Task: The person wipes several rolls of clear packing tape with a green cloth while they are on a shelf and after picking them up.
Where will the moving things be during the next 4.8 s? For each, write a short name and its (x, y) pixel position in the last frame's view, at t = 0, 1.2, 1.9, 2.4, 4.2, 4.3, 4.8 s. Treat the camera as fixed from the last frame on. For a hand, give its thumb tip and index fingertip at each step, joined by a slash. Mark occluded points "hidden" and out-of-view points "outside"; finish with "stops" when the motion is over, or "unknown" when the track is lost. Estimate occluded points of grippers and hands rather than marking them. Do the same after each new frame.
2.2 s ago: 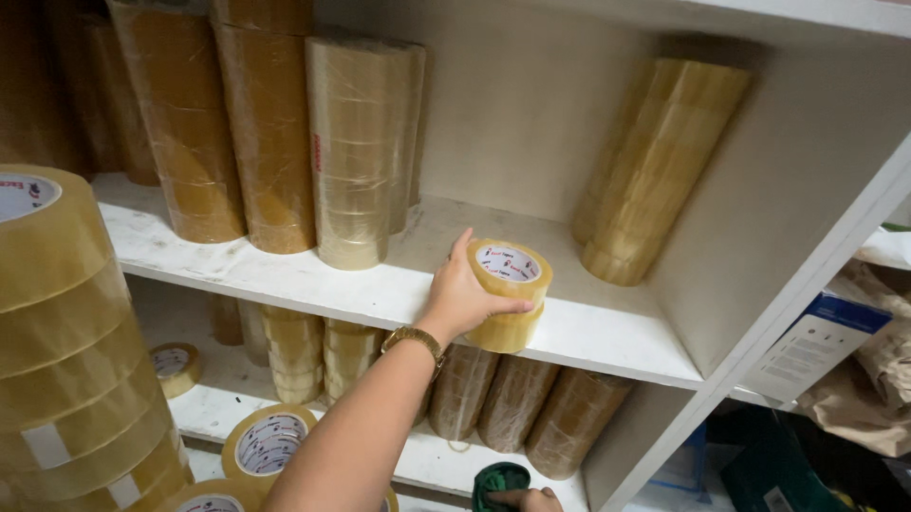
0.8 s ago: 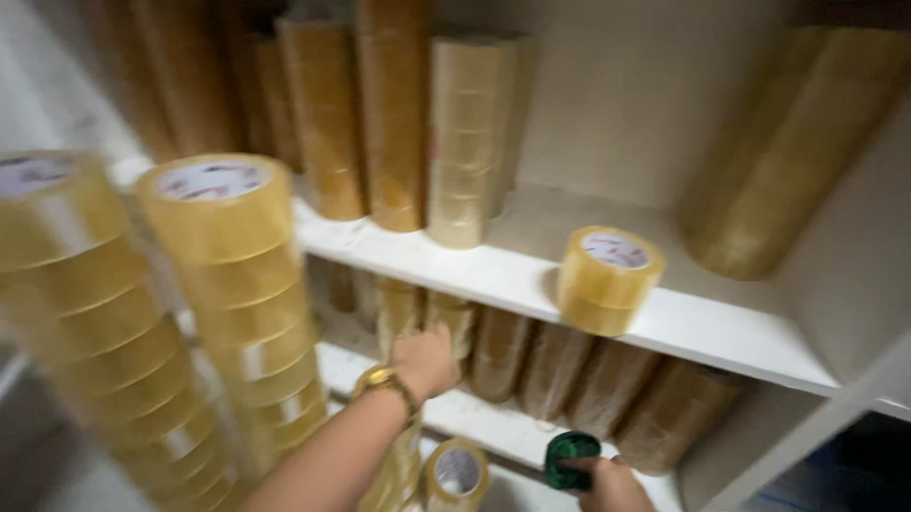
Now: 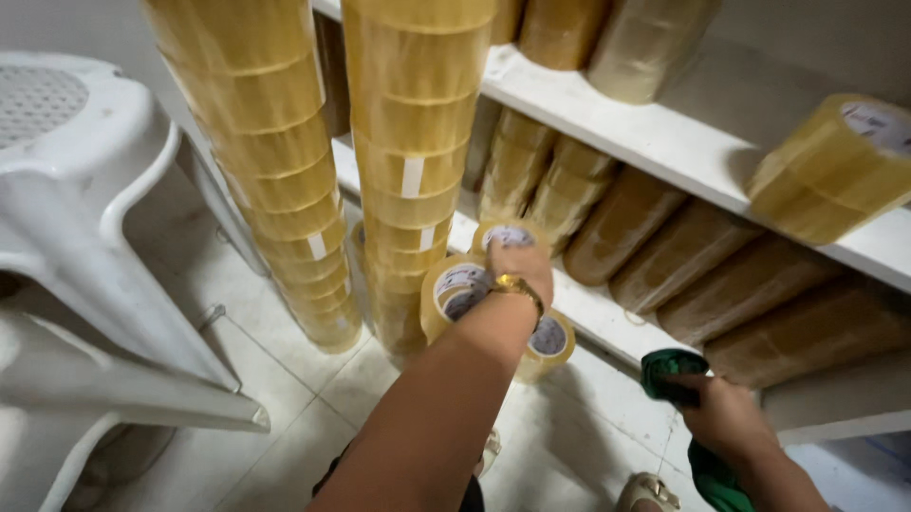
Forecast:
green cloth: (675, 378) (720, 332) (745, 338) (744, 352) (684, 349) (690, 350) (748, 393)
clear packing tape roll: (510, 242) (683, 248) (705, 296) (690, 267) (711, 321) (722, 326) (758, 330)
left hand: (541, 268)/(537, 275) (612, 208)/(615, 237) (660, 231)/(655, 271) (641, 209)/(653, 214) (682, 276)/(676, 287) (690, 277)/(687, 295) (767, 295)/(741, 307)
right hand: (690, 407)/(663, 375) (713, 353)/(743, 272) (736, 345)/(782, 279) (741, 352)/(778, 296) (722, 373)/(672, 313) (730, 371)/(687, 314) (773, 346)/(778, 317)

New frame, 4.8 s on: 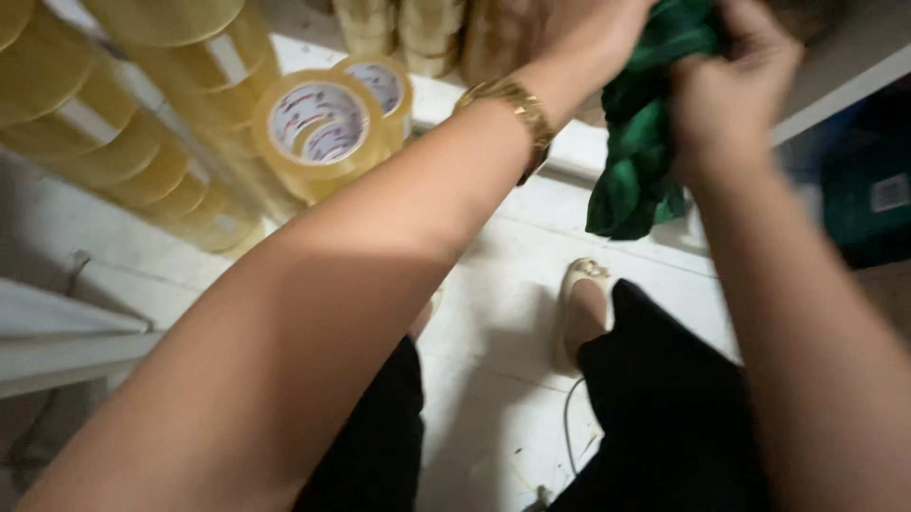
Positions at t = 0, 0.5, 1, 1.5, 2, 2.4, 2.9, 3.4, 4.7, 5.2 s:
green cloth: (648, 121) (614, 117) (593, 109) (580, 119) (605, 101) (629, 155) (627, 59) (659, 48) (622, 180) (651, 103)
clear packing tape roll: outside outside outside outside outside outside (556, 51) (593, 77) (628, 65) outside
left hand: outside/(634, 21) outside outside outside outside (627, 8)/outside (556, 101)/outside (562, 141)/outside (623, 58)/(688, 10) outside
right hand: (670, 55)/(673, 10) (635, 56)/outside (619, 41)/outside (607, 49)/outside (625, 49)/outside (629, 86)/(641, 27) (612, 43)/outside (654, 41)/outside (623, 118)/(618, 52) (656, 80)/(668, 9)

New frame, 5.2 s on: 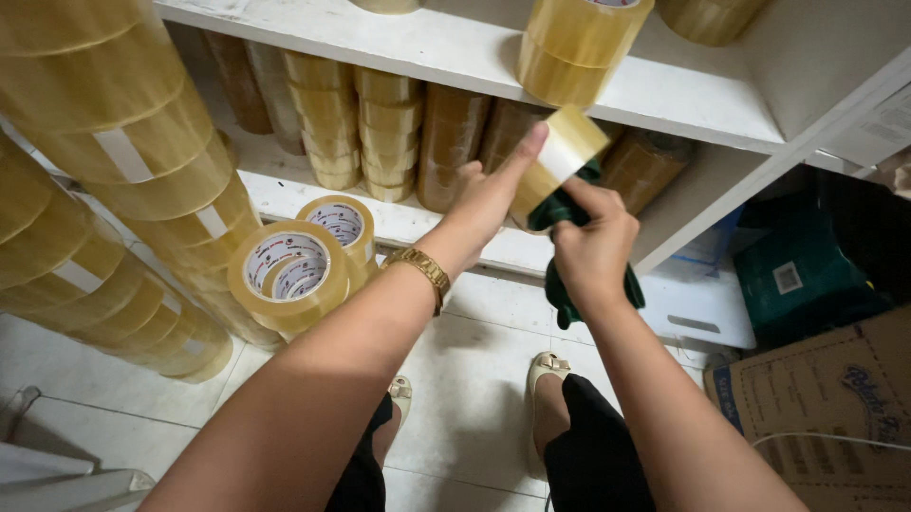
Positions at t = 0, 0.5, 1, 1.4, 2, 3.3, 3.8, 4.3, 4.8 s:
green cloth: (564, 235) (547, 236) (589, 225) (532, 221) (510, 196) (509, 219) (509, 211) (574, 229) (589, 223)
clear packing tape roll: (555, 164) (520, 146) (498, 161) (484, 164) (458, 149) (463, 135) (484, 135) (521, 172) (514, 194)
left hand: (549, 145)/(475, 154) (520, 121)/(500, 142) (513, 231)/(475, 79) (482, 215)/(481, 88) (484, 192)/(427, 72) (416, 83)/(446, 138) (458, 92)/(461, 148) (522, 167)/(441, 130) (533, 221)/(456, 131)
right hand: (565, 217)/(562, 171) (543, 198)/(568, 151) (595, 202)/(609, 149) (528, 222)/(516, 164) (543, 223)/(504, 158) (510, 225)/(494, 179) (502, 218)/(499, 163) (586, 192)/(612, 147) (586, 199)/(601, 149)

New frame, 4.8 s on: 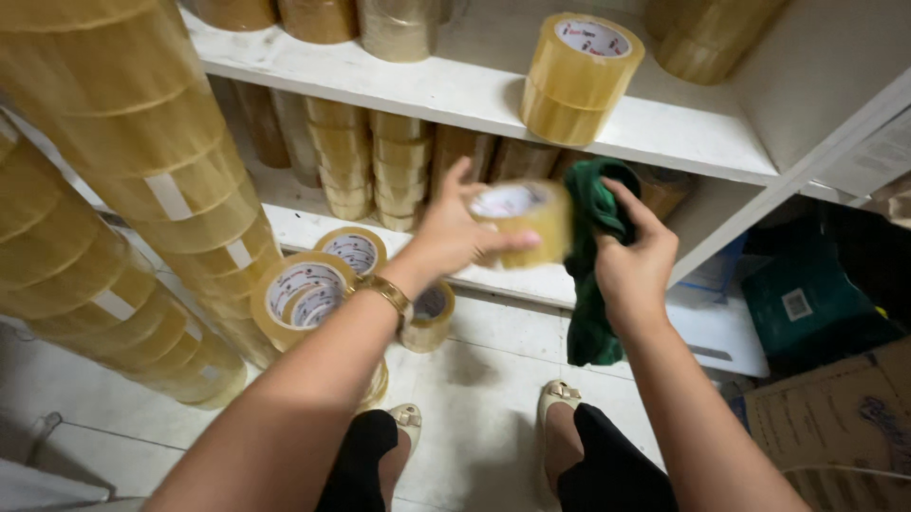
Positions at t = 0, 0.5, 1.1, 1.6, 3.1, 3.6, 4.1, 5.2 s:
green cloth: (594, 249) (593, 262) (586, 312) (596, 241) hidden hidden (553, 286) (565, 285)
clear packing tape roll: (521, 222) (518, 231) (570, 233) (527, 207) outside outside outside hidden
clear packing tape roll: (303, 299) (303, 299) (303, 299) (303, 299) hidden hidden hidden (297, 280)
left hand: (539, 248)/(465, 163) (533, 259)/(471, 167) (541, 213)/(487, 211) (552, 193)/(515, 212) (635, 43)/outside (626, 52)/outside (619, 65)/(574, 2) (359, 341)/(330, 281)
right hand: (589, 226)/(602, 179) (585, 225)/(602, 182) (610, 255)/(632, 221) (601, 213)/(621, 164) unknown

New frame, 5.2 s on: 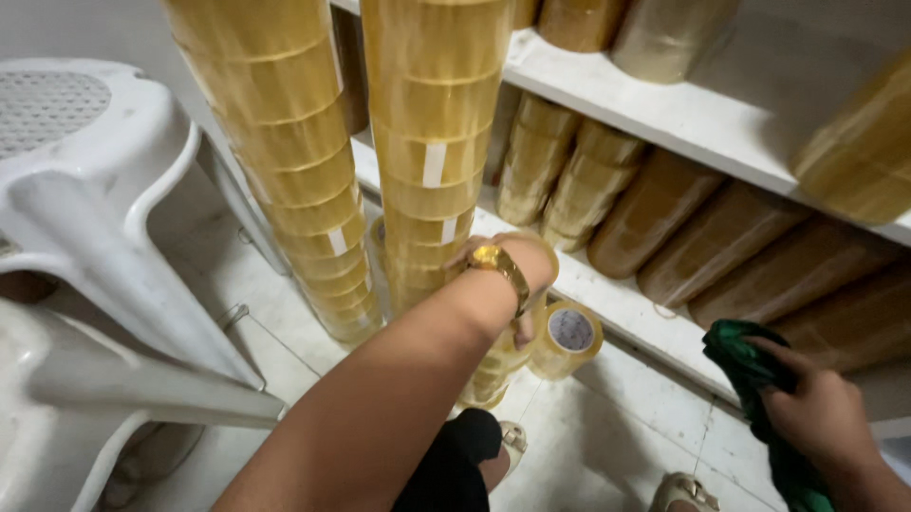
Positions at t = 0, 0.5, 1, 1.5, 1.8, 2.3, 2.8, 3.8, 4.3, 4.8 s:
green cloth: (754, 377) (830, 339) (780, 348) (756, 344) (839, 340) (817, 361) (772, 339) (725, 409) (727, 403) (747, 393)
clear packing tape roll: (505, 277) (760, 300) (754, 244) (707, 231) (757, 316) (738, 308) (717, 297) (829, 289) (835, 293) (815, 289)
left hand: (521, 352)/(503, 283) (796, 285)/(707, 234) (716, 185)/(737, 217) (657, 174)/(690, 205) (733, 232)/(745, 280) (701, 227)/(717, 263) (682, 220)/(700, 265) (800, 248)/(703, 247) (815, 277)/(708, 228) (809, 262)/(689, 249)
right hand: (774, 393)/(752, 341) (862, 305)/outside (801, 361)/(814, 276) (774, 362)/(758, 280) (841, 352)/(861, 265) (823, 359)/(833, 280) (794, 384)/(753, 303) (781, 331)/(815, 277) (760, 329)/(787, 276) (764, 336)/(785, 282)

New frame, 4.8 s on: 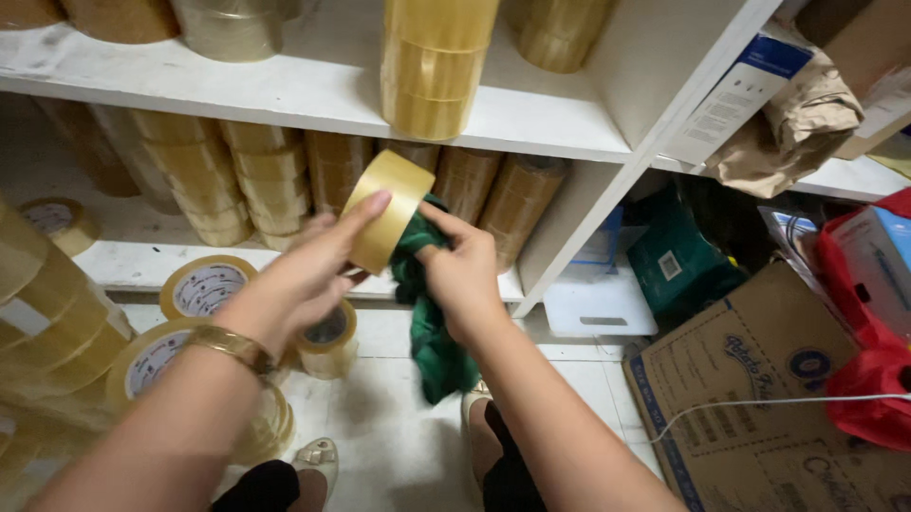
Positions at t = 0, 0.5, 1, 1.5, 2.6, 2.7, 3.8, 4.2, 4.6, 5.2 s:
green cloth: (430, 306) (424, 290) (438, 273) (426, 267) (446, 258) (406, 247) (436, 250) (406, 227) (451, 229) (445, 301)
clear packing tape roll: (384, 210) (384, 205) (404, 201) (386, 199) (383, 253) (361, 251) (380, 245) (331, 207) (365, 202) (386, 203)
left hand: (387, 187)/(339, 208) (374, 178)/(314, 196) (382, 175)/(319, 212) (385, 165)/(328, 208) (384, 318)/(366, 188) (381, 312)/(355, 181) (390, 313)/(366, 188) (359, 228)/(316, 208) (375, 187)/(354, 227) (381, 181)/(384, 210)
right hand: (418, 256)/(415, 205) (417, 251)/(418, 200) (427, 249)/(428, 194) (418, 246)/(418, 197) (451, 240)/(444, 184) (415, 246)/(395, 189) (440, 239)/(424, 188) (422, 239)/(401, 182) (454, 215)/(448, 160) (452, 230)/(460, 186)

